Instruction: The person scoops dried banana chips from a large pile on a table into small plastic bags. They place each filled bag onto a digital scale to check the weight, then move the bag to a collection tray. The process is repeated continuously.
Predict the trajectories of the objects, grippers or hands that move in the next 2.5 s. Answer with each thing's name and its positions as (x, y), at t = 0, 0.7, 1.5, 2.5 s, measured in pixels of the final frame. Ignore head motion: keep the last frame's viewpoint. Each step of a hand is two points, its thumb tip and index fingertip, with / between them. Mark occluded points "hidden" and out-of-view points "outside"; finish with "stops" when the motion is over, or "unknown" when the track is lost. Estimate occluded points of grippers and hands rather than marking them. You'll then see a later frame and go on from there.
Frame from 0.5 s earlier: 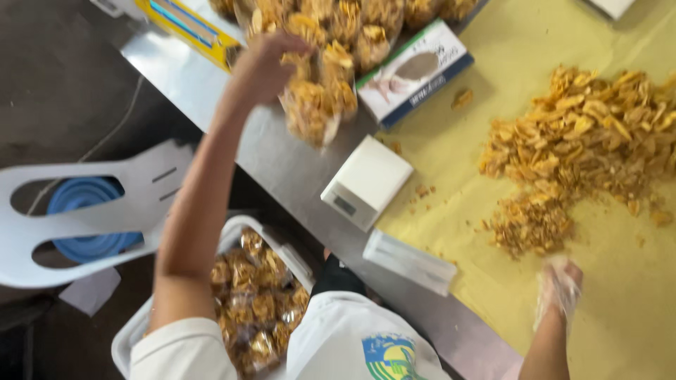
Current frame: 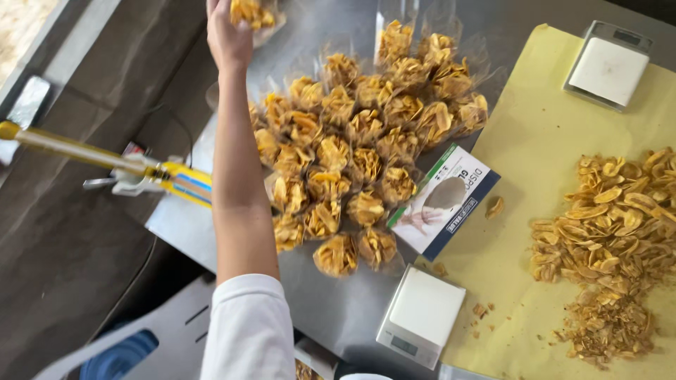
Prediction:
right hand: (567, 340)/(593, 341) outside outside outside

